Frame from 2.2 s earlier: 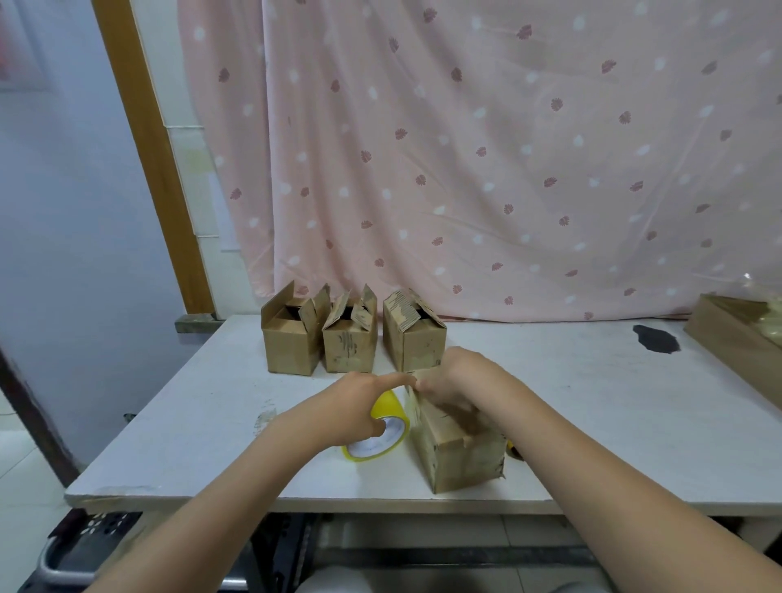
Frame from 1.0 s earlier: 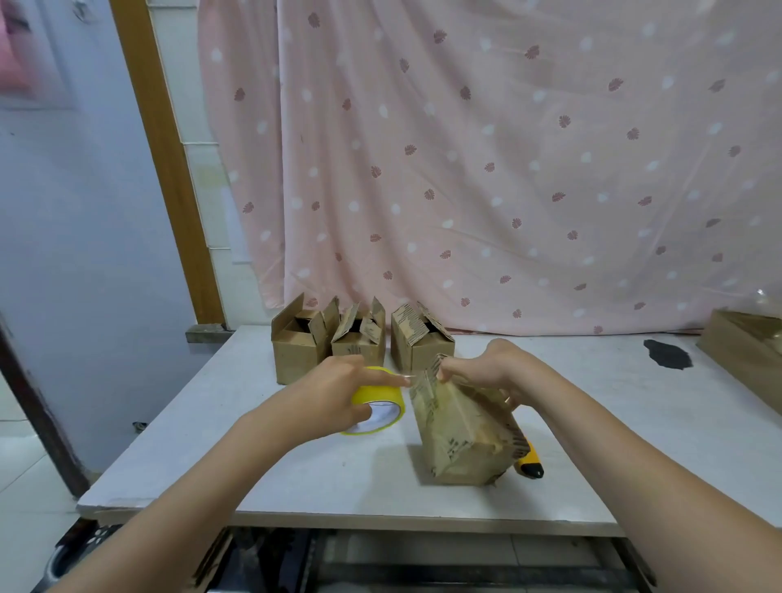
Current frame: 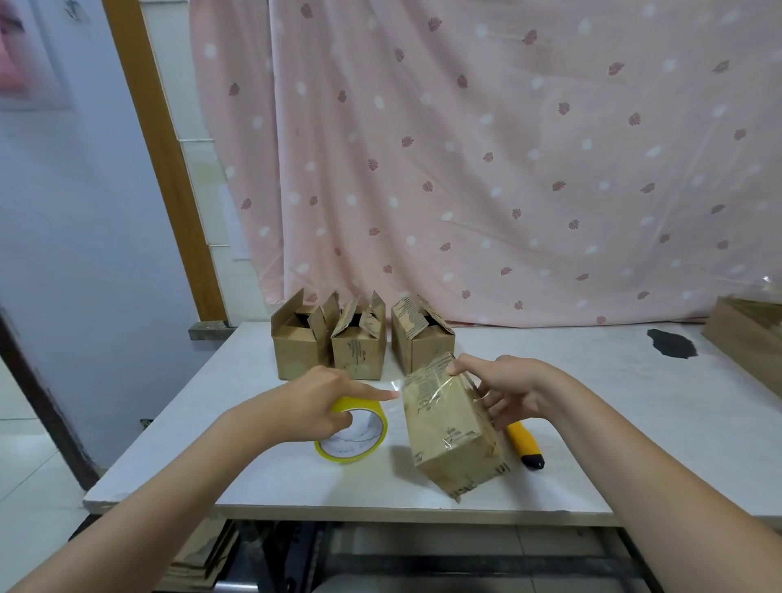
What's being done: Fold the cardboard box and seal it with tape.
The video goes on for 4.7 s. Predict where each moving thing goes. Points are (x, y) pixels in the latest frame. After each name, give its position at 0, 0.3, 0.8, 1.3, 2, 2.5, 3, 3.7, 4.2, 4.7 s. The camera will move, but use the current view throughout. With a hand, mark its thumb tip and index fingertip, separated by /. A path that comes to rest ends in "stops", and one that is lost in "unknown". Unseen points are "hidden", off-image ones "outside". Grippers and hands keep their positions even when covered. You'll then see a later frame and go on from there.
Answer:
small closed cardboard box: (452, 427) (452, 429) (465, 445) (465, 443) (469, 444) (466, 444) (467, 445) (468, 443) (461, 436) (460, 434)
yellow roll of clear tape: (351, 428) (359, 437) (384, 437) (385, 437) (398, 444) (395, 442) (395, 447) (394, 433) (389, 417) (363, 420)
left hand: (345, 405)/(401, 385) (355, 414)/(410, 394) (377, 409)/(432, 382) (380, 404)/(430, 379) (397, 428)/(432, 379) (392, 432)/(400, 399) (396, 432)/(401, 405) (397, 421)/(411, 388) (380, 395)/(420, 371) (357, 399)/(408, 386)
right hand: (446, 375)/(472, 396) (444, 378)/(467, 397) (453, 379)/(442, 371) (463, 403)/(449, 378) (424, 380)/(451, 383) (421, 388)/(456, 366) (430, 384)/(452, 364) (426, 403)/(465, 373) (432, 390)/(467, 380) (442, 385)/(470, 381)

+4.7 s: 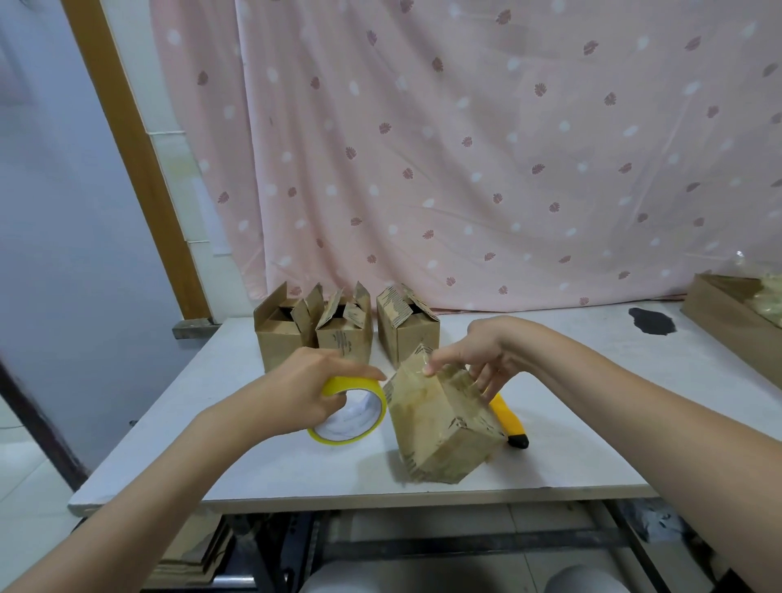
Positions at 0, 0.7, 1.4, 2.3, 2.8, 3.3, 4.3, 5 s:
small closed cardboard box: (445, 418) (443, 424) (448, 442) (452, 437) (445, 437) (446, 434) (440, 418) (438, 419)
yellow roll of clear tape: (347, 410) (335, 428) (363, 433) (375, 437) (370, 433) (368, 431) (347, 403) (340, 413)
left hand: (341, 390)/(390, 374) (335, 401)/(388, 378) (361, 405)/(413, 386) (373, 427)/(407, 381) (380, 426)/(374, 391) (384, 420)/(378, 386) (348, 392)/(392, 353) (339, 400)/(384, 379)
right hand: (425, 371)/(454, 366) (433, 377)/(458, 387) (419, 381)/(425, 393) (408, 389)/(435, 391) (385, 397)/(428, 387) (386, 397)/(430, 370) (399, 372)/(440, 358) (400, 377)/(441, 363)

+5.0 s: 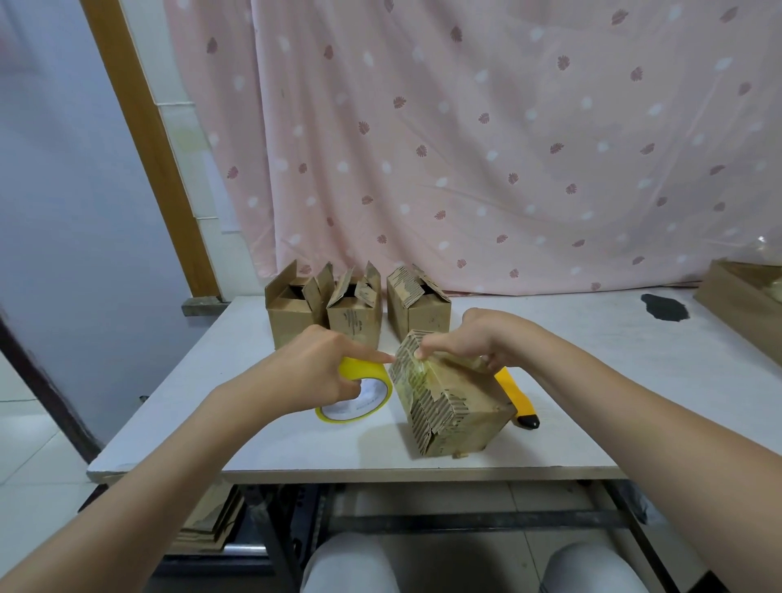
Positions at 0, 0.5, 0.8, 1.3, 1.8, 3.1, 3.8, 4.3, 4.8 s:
small closed cardboard box: (451, 397) (456, 395) (462, 393) (445, 400) (465, 405) (460, 404) (456, 405) (465, 408) (465, 407)
yellow roll of clear tape: (354, 389) (361, 384) (348, 391) (353, 396) (394, 401) (394, 406) (374, 422) (382, 420) (383, 418)
left hand: (354, 376)/(398, 357) (360, 373)/(400, 357) (350, 374)/(398, 350) (345, 377)/(398, 359) (384, 380)/(435, 363) (389, 407)/(421, 361) (376, 403)/(417, 371) (392, 400)/(428, 368) (375, 413)/(394, 388)
right hand: (414, 355)/(454, 343) (423, 348)/(467, 343) (433, 344)/(467, 346) (437, 349)/(458, 358) (477, 353)/(481, 349) (426, 385)/(417, 342) (433, 380)/(418, 347) (417, 372)/(454, 362) (418, 377)/(454, 352)

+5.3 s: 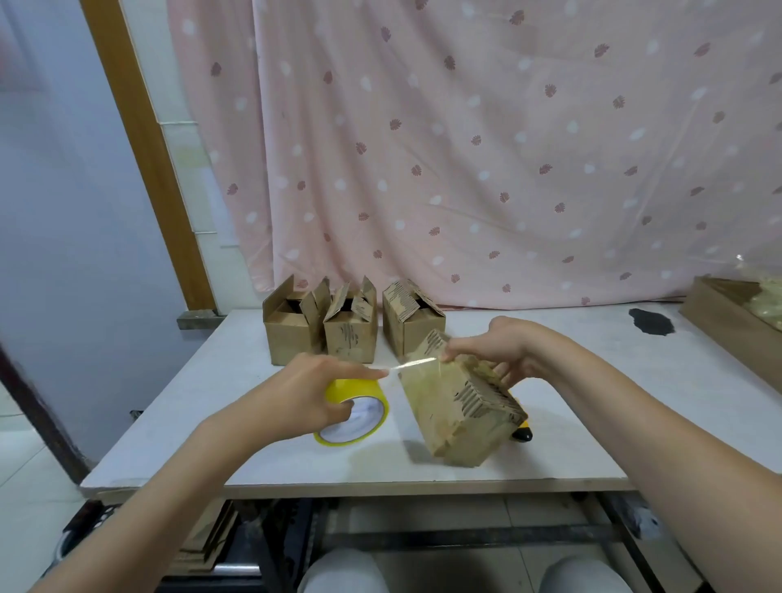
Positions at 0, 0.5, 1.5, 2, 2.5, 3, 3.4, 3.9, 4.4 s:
small closed cardboard box: (461, 402) (460, 399) (430, 421) (440, 430) (440, 426) (447, 421) (453, 420) (443, 418) (457, 418)
yellow roll of clear tape: (351, 411) (331, 423) (345, 438) (352, 438) (352, 438) (365, 433) (367, 411) (338, 418) (374, 431)
left hand: (346, 399)/(390, 372) (330, 401)/(374, 383) (353, 409)/(392, 393) (372, 409)/(403, 390) (370, 410)/(402, 393) (367, 411)/(404, 383) (357, 392)/(403, 372) (338, 395)/(386, 377) (377, 409)/(421, 385)
right hand: (438, 361)/(471, 355) (455, 357)/(471, 378) (440, 376)/(441, 399) (387, 380)/(419, 359) (397, 369)/(413, 347) (409, 386)/(453, 360) (431, 373)/(460, 380) (435, 371)/(460, 381) (466, 376)/(475, 385)

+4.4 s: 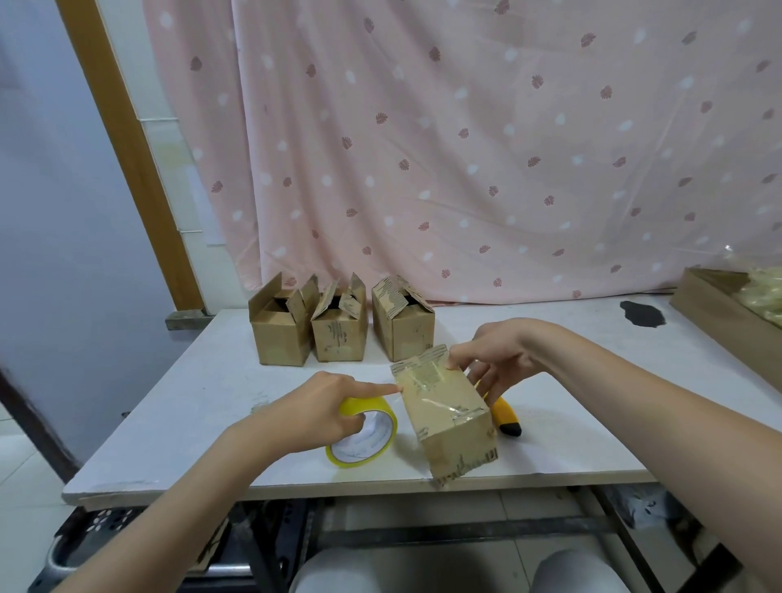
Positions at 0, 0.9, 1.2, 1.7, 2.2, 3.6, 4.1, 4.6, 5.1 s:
small closed cardboard box: (445, 415) (448, 421) (453, 425) (450, 424) (449, 423) (428, 418) (422, 425) (439, 429) (439, 431)
yellow roll of clear tape: (360, 430) (380, 429) (380, 428) (372, 425) (360, 426) (347, 431) (356, 428) (368, 426) (365, 421)
left hand: (363, 408)/(408, 382) (372, 407)/(423, 374) (382, 412)/(415, 368) (382, 417)/(398, 380) (364, 417)/(390, 389) (354, 414)/(392, 394) (362, 410)/(393, 396) (377, 414)/(405, 384) (380, 422)/(370, 381)
right hand: (454, 372)/(463, 381) (440, 386)/(445, 362) (408, 381)/(440, 371) (405, 388)/(441, 379) (407, 385)/(444, 373) (438, 376)/(454, 378) (396, 407)/(397, 376) (399, 383)/(431, 382) (388, 392)/(431, 387)

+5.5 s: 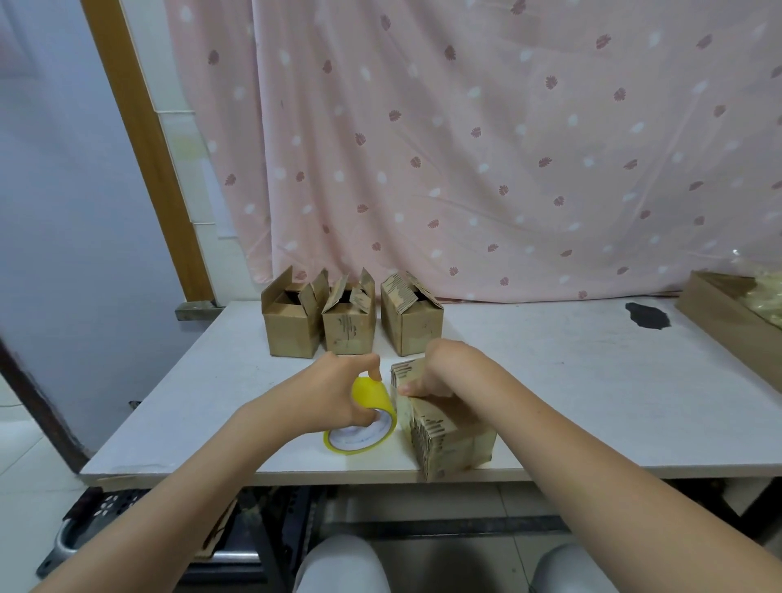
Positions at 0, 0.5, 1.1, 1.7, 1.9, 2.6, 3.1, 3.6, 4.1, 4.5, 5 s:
small closed cardboard box: (446, 422) (443, 423) (443, 411) (437, 408) (407, 418) (423, 410) (422, 418) (419, 417) (418, 417) (420, 419) (425, 419)
yellow roll of clear tape: (360, 416) (357, 429) (354, 402) (322, 404) (321, 412) (335, 423) (348, 416) (337, 409) (336, 413) (328, 427) (338, 426)
left hand: (381, 409)/(379, 376) (373, 414)/(391, 371) (354, 387)/(387, 365) (333, 388)/(368, 370) (343, 396)/(375, 378) (355, 402)/(388, 380) (364, 392)/(401, 376) (355, 394)/(388, 371) (351, 398)/(386, 377) (348, 406)/(388, 376) (358, 408)/(388, 367)
right hand: (395, 384)/(435, 365) (397, 385)/(424, 387) (413, 365)/(447, 361) (431, 360)/(452, 377) (457, 378)/(465, 389) (398, 366)/(428, 375) (423, 371)/(424, 357) (386, 418)/(390, 362) (387, 416)/(387, 363) (380, 404)/(387, 365) (398, 351)/(414, 345)

